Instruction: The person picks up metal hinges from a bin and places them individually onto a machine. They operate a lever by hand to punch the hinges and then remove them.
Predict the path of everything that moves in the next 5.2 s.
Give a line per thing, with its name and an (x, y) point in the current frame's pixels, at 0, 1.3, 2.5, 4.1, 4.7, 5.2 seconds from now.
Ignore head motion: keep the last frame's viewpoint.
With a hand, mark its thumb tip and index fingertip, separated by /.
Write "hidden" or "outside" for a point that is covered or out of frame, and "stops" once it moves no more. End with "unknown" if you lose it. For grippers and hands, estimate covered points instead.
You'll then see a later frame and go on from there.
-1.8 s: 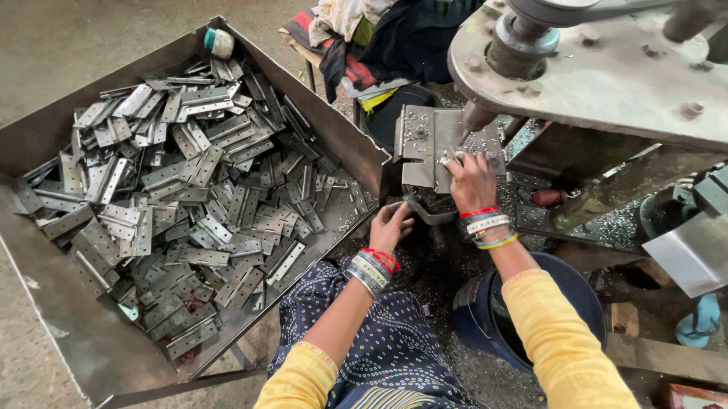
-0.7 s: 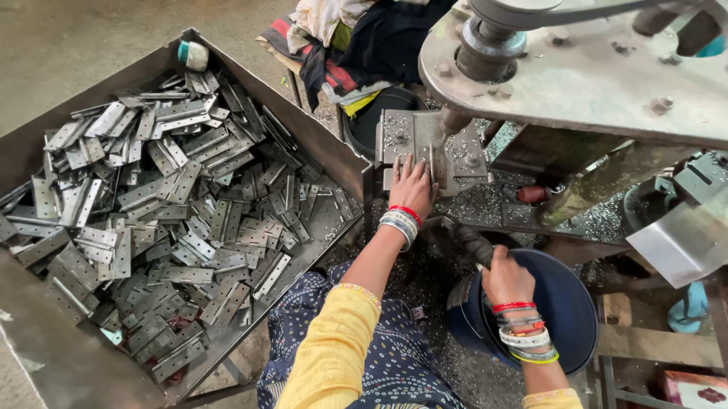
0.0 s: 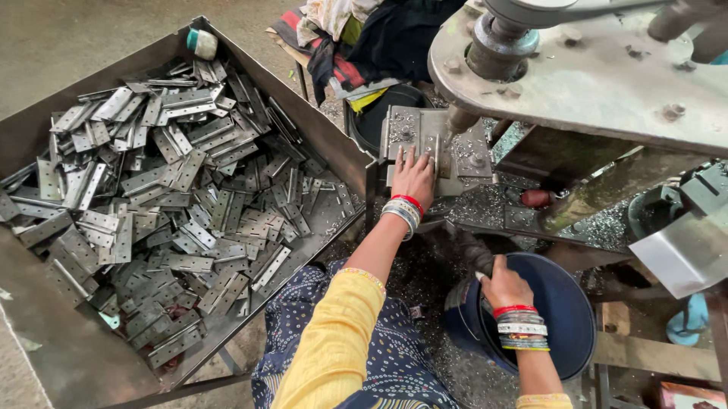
steel butt hinge: (437, 156) (437, 146) (436, 126) hidden hidden hidden
steel butt hinge: hidden hidden hidden (236, 199) (274, 176) (299, 211)
cloth-wrapped machine lever: (478, 257) (470, 277) (482, 251) hidden hidden hidden
left hand: (431, 175)/(430, 160) (425, 169)/(428, 167) (427, 148)/(430, 149) (238, 200)/(237, 199) (241, 174)/(246, 176) (339, 202)/(339, 199)
right hand: (485, 281)/(501, 265) (469, 289)/(490, 271) (489, 271)/(507, 258) unknown

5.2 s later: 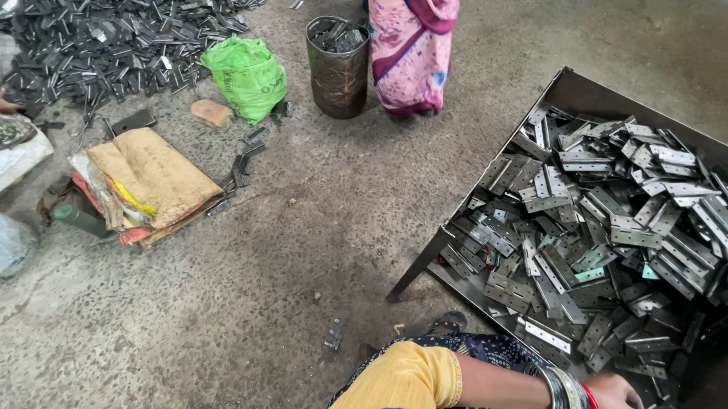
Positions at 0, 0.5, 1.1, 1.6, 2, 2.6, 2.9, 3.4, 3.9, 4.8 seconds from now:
steel butt hinge: (635, 377) outside outside outside outside outside outside outside outside outside
right hand: (595, 386)/(611, 363) outside outside outside outside outside outside outside outside outside

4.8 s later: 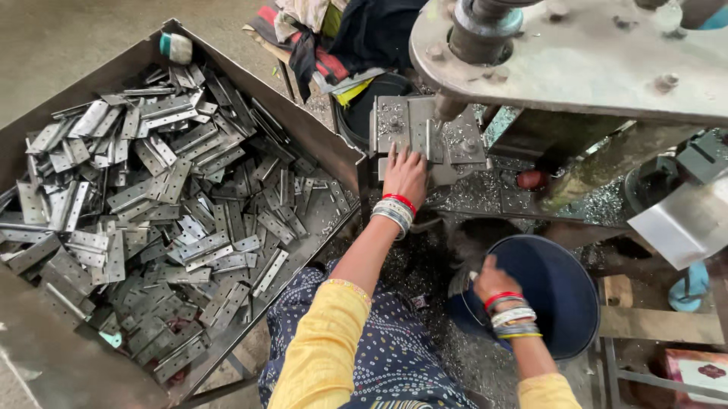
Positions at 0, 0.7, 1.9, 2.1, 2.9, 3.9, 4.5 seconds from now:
steel butt hinge: (428, 141) (427, 128) (432, 178) (459, 204) (425, 162) (430, 147) (426, 136)
cloth-wrapped machine lever: (475, 261) (472, 258) (470, 248) (463, 242) (463, 242) (478, 246) (473, 240)
left hand: (421, 170)/(421, 155) (433, 167)/(420, 140) (429, 202)/(436, 192) (442, 204)/(440, 199) (432, 190)/(420, 170) (430, 167)/(423, 153) (427, 157)/(419, 147)
right hand: (476, 268)/(490, 252) (474, 270)/(489, 255) (479, 258)/(497, 221) (473, 247)/(505, 201) (461, 232)/(466, 192) (485, 263)/(498, 247) (483, 264)/(496, 245)

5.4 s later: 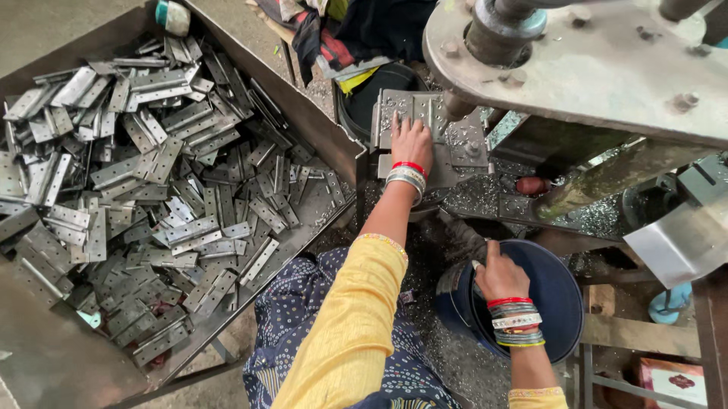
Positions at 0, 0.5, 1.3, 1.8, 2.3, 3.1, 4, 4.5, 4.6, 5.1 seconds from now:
steel butt hinge: (190, 232) (190, 240) (189, 251) (223, 219) (382, 247) (437, 177) (442, 174) (435, 167) (438, 165) (436, 155)
cloth-wrapped machine lever: (469, 241) (460, 264) (461, 247) (442, 242) (465, 241) (465, 241) (478, 245) (469, 264) (463, 273) (473, 252)
left hand: (424, 137)/(425, 134) (400, 175)/(394, 156) (206, 257)/(197, 238) (223, 216)/(225, 214) (382, 246)/(378, 241) (382, 255)/(385, 253) (447, 197)/(436, 177) (436, 183)/(428, 168) (435, 183)/(428, 166) (443, 185)/(428, 155)
right hand: (480, 268)/(495, 248) (466, 279)/(483, 267) (475, 268)/(496, 245) (441, 247)/(457, 224) (397, 260)/(397, 246) (459, 172)/(445, 162) (478, 266)/(498, 247) (470, 283)/(489, 270) (466, 291)/(483, 275) (485, 273)/(497, 252)

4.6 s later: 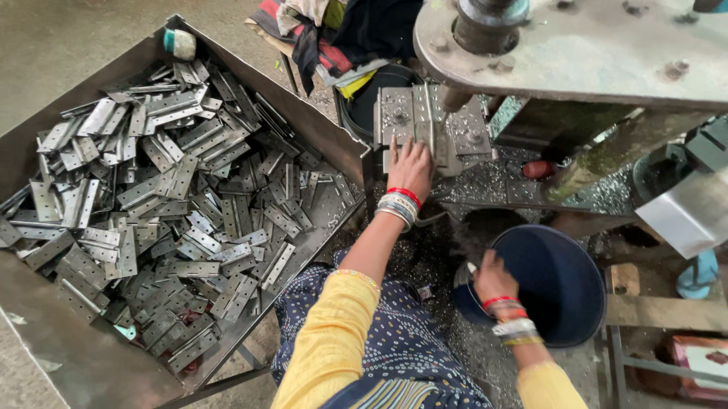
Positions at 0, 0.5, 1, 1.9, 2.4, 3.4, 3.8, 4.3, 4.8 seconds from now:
steel butt hinge: (432, 143) (430, 133) (428, 128) (426, 114) (425, 115) (437, 158) (437, 158) (436, 155) (474, 197)
cloth-wrapped machine lever: (471, 250) (477, 227) (471, 249) (482, 227) (482, 237) (460, 223) (482, 220) (486, 225) (492, 232)
left hand: (432, 162)/(425, 146) (441, 164)/(423, 136) (447, 172)/(424, 142) (444, 155)/(425, 124) (443, 162)/(427, 131) (437, 252)/(476, 227) (469, 256)/(482, 234) (428, 178)/(435, 169) (439, 188)/(438, 183)
right hand: (475, 268)/(492, 251) (491, 247)/(502, 225) (481, 264)/(491, 247) (497, 250)/(507, 227) (492, 259)/(502, 239) (490, 246)/(481, 213) (506, 238)/(506, 209) (502, 238)/(515, 217) (483, 206)/(484, 190)

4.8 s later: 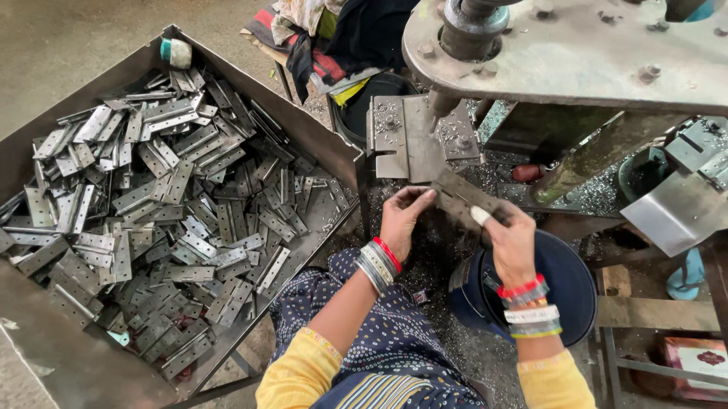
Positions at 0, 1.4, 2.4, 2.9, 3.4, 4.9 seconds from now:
steel butt hinge: (464, 202) (418, 148) (420, 139) (424, 125) (416, 120) (415, 127)
cloth-wrapped machine lever: (482, 236) (462, 265) (476, 239) (470, 262) (472, 226) (482, 218)
left hand: (431, 194)/(430, 189) (424, 169)/(414, 157) (414, 158)/(414, 157) (414, 150)/(416, 150) (425, 155)/(415, 137) (232, 250)/(230, 245)
right hand: (474, 211)/(474, 196) (476, 279)/(486, 263) (487, 264)/(498, 246) (478, 283)/(488, 259) (488, 255)/(497, 237) (475, 238)/(499, 217)

